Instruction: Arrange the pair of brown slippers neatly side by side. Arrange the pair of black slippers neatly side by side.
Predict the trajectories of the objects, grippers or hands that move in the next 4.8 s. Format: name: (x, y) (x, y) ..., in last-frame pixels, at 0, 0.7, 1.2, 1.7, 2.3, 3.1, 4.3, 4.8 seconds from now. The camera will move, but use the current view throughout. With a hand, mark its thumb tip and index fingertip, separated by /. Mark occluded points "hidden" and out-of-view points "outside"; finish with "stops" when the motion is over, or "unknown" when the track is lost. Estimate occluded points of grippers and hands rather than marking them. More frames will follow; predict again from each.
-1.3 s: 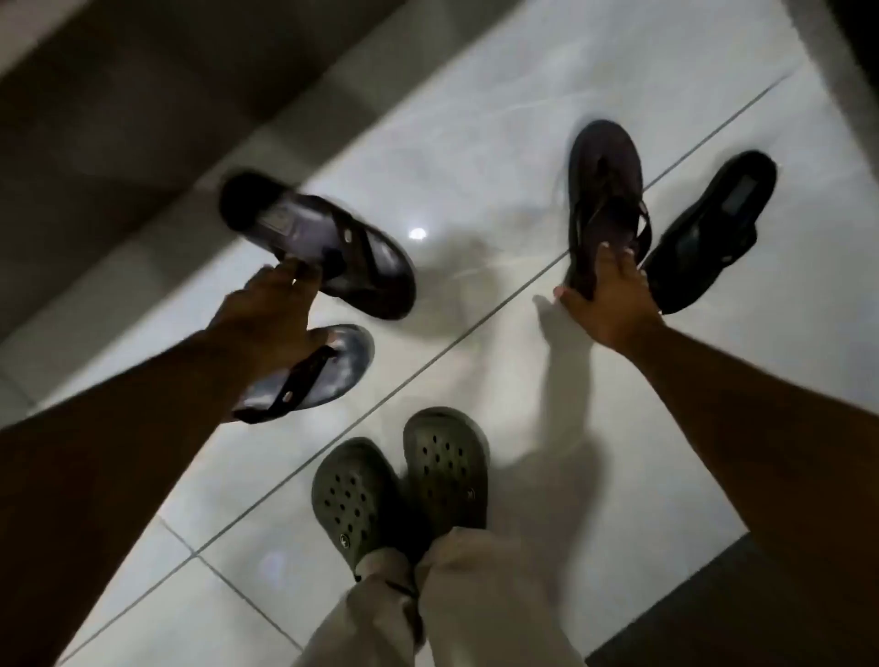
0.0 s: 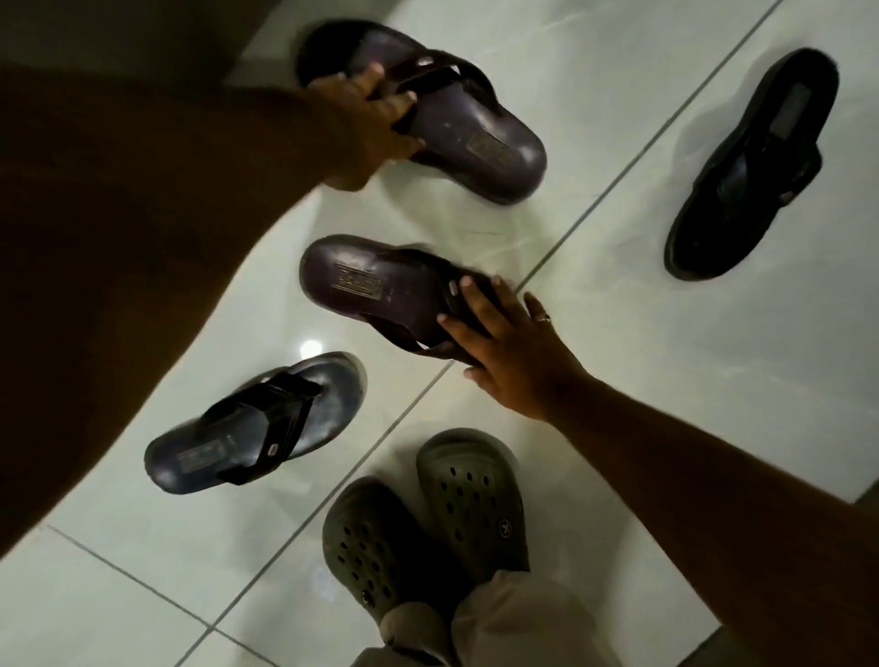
brown slipper: (423, 111) (342, 222) (394, 237) stops
brown slipper: (408, 294) (499, 158) (456, 159) (475, 178) stops
black slipper: (257, 424) (257, 424) (257, 424) (257, 424) (236, 453) (251, 448) (216, 429) (178, 482)
black slipper: (751, 165) (751, 165) (751, 165) (751, 165) (614, 402) (301, 415) (174, 458) (102, 549)
left hand: (356, 154)/(407, 124) (395, 229)/(360, 228) (445, 253)/(434, 257) (318, 395)/(218, 419) (280, 433)/(250, 434) (289, 491)/(273, 450) (209, 526)/(174, 465) (146, 609)/(110, 549)
right hand: (473, 375)/(455, 316) (516, 250)/(533, 191) (483, 225)/(490, 177) (665, 222)/(717, 172) (549, 446)/(565, 400) (314, 482)/(298, 425) (250, 480)/(213, 432) (178, 565)/(141, 520)

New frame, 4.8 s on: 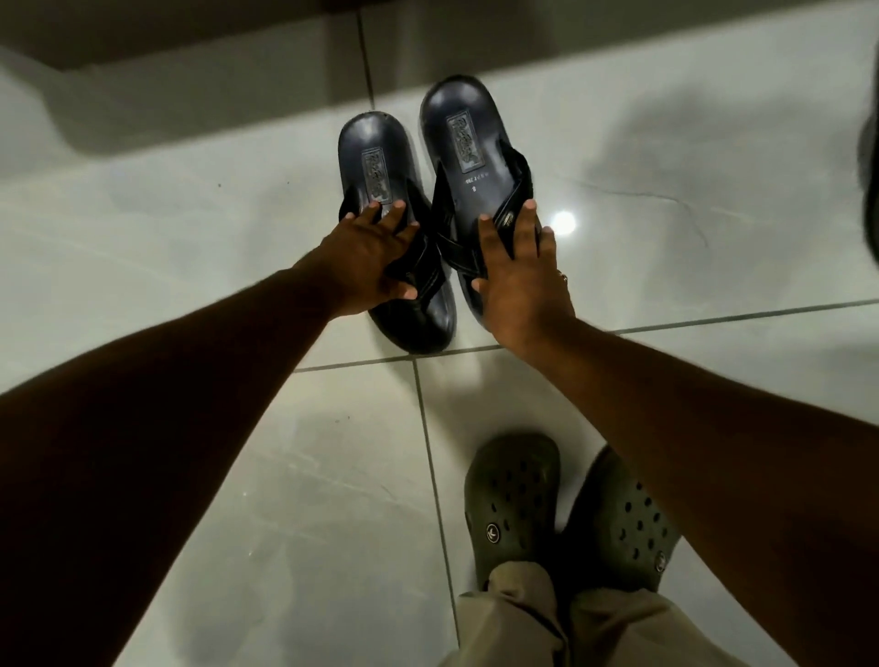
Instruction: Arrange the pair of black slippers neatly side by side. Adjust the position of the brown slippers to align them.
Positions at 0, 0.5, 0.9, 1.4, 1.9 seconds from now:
brown slipper: (874, 186) (874, 186) (874, 186) outside outside
black slipper: (396, 232) (392, 196) (392, 196) hidden hidden
black slipper: (481, 199) (507, 192) hidden hidden hidden
left hand: (413, 291)/(415, 218) (616, 257)/(593, 122) outside outside outside
right hand: (478, 276)/(491, 211) (794, 243)/outside outside outside outside

